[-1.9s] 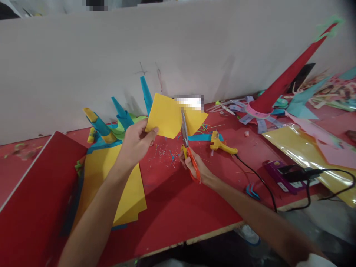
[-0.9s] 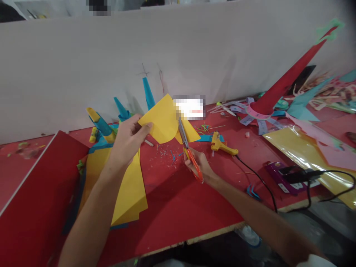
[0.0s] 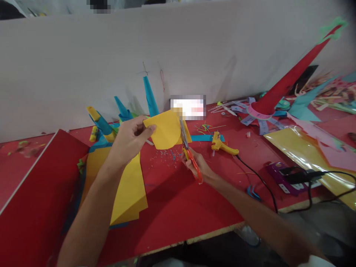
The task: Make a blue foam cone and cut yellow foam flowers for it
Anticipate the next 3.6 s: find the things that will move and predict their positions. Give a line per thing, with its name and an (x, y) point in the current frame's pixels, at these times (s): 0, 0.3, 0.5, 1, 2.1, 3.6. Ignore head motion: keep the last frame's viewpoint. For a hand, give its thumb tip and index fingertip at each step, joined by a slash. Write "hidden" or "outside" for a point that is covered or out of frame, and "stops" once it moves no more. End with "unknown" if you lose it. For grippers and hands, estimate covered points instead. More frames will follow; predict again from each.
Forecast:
yellow foam flower piece: (165, 129) (163, 127) (164, 132) (162, 132) (151, 111) (163, 117)
left hand: (159, 127)/(144, 134) (156, 123)/(140, 133) (158, 127)/(142, 135) (154, 126)/(139, 136) (152, 123)/(146, 118) (174, 129)/(168, 131)

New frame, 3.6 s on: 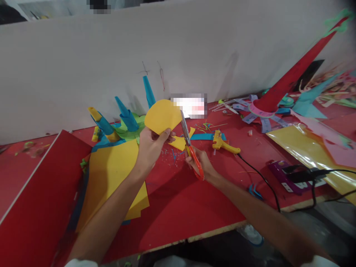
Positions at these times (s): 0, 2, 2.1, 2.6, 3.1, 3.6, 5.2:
left hand: (173, 128)/(168, 130) (166, 128)/(161, 126) (168, 130)/(162, 129) (163, 131)/(158, 132) (159, 129)/(152, 132) (156, 127)/(151, 130) (169, 128)/(164, 129)

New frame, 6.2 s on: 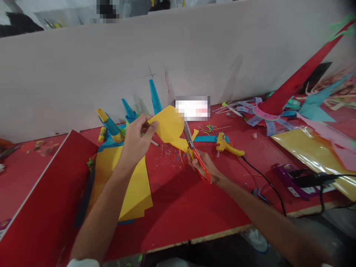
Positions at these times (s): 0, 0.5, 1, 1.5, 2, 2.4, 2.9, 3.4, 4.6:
yellow foam flower piece: (168, 124) (170, 125) (167, 124) (165, 124) (163, 125) (161, 125) (161, 127) (163, 131) (162, 133)
left hand: (158, 123)/(154, 129) (161, 124)/(154, 130) (157, 123)/(154, 128) (156, 121)/(150, 127) (154, 119)/(148, 126) (154, 118)/(148, 124) (152, 118)/(147, 125) (154, 121)/(148, 129) (155, 123)/(148, 130)
right hand: (194, 161)/(192, 163) (194, 159)/(193, 163) (192, 160)/(195, 164) (190, 161)/(194, 165) (187, 162)/(194, 166) (186, 162)/(193, 164) (193, 163)/(187, 165) (191, 165)/(188, 166) (183, 163)/(194, 165)

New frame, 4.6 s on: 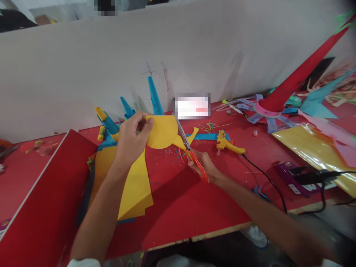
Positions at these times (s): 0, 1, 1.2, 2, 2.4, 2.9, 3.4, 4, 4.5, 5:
yellow foam flower piece: (162, 131) (160, 107) (167, 112) (168, 112) (166, 111) (166, 110) (167, 112) (169, 113) (169, 113) (160, 120)
red and yellow scissors: (188, 148) (198, 144) (195, 147) (195, 144) (195, 144) (196, 143) (193, 146) (194, 144) (193, 145) (191, 147)
left hand: (154, 121)/(147, 128) (168, 125)/(164, 127) (174, 129)/(168, 132) (174, 130)/(169, 132) (171, 128)/(166, 127) (169, 127)/(165, 123) (171, 128)/(167, 124) (174, 128)/(170, 127) (174, 129)/(170, 129) (175, 128)/(166, 136)
right hand: (183, 162)/(194, 163) (198, 159)/(190, 159) (195, 160)/(191, 161) (187, 157)/(196, 160) (187, 157)/(197, 160) (196, 157)/(189, 159) (192, 158)/(190, 160) (189, 155)/(190, 157) (191, 155)/(190, 157) unknown

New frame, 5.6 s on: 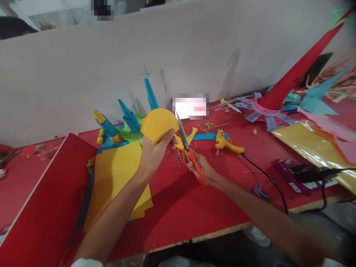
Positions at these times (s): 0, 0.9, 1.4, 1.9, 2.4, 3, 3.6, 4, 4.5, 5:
yellow foam flower piece: (160, 124) (161, 124) (161, 123) (140, 116) (105, 113) (162, 138) (175, 143) (177, 141) (180, 139) (180, 139)
red and yellow scissors: (187, 150) (187, 149) (190, 147) (187, 149) (163, 171) (145, 181) stops
left hand: (174, 130)/(172, 139) (177, 130)/(172, 136) (177, 131)/(172, 130) (160, 121)/(151, 125) (132, 117)/(130, 127) (169, 140)/(168, 150) (173, 144)/(167, 138) (173, 144)/(166, 136) (172, 145)/(169, 133) (178, 148)/(173, 140)
right hand: (183, 162)/(187, 163) (182, 159)/(188, 163) (188, 159)/(186, 161) (181, 159)/(187, 160) (166, 179)/(168, 171) (173, 158)/(174, 159) (183, 146)/(185, 141) (185, 143)/(187, 136) (187, 140)/(189, 135) (188, 139)/(189, 135)

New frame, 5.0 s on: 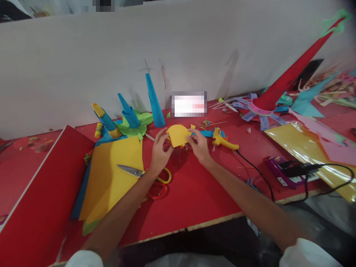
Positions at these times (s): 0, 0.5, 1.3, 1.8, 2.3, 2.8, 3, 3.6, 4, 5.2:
left hand: (176, 144)/(172, 136) (172, 140)/(173, 145) (167, 139)/(163, 133) (178, 146)/(182, 142) (169, 139)/(169, 141) (164, 136)/(162, 141) (167, 137)/(166, 137) (168, 137)/(166, 137) (167, 137)/(166, 137) (170, 139)/(164, 134)
right hand: (186, 136)/(187, 131) (181, 141)/(180, 142) (181, 140)/(189, 146) (175, 150)/(184, 153) (188, 136)/(186, 135) (190, 134)/(191, 137) (186, 137)/(187, 135) (184, 139)/(181, 136) (185, 138)/(182, 136) (187, 137)/(187, 131)

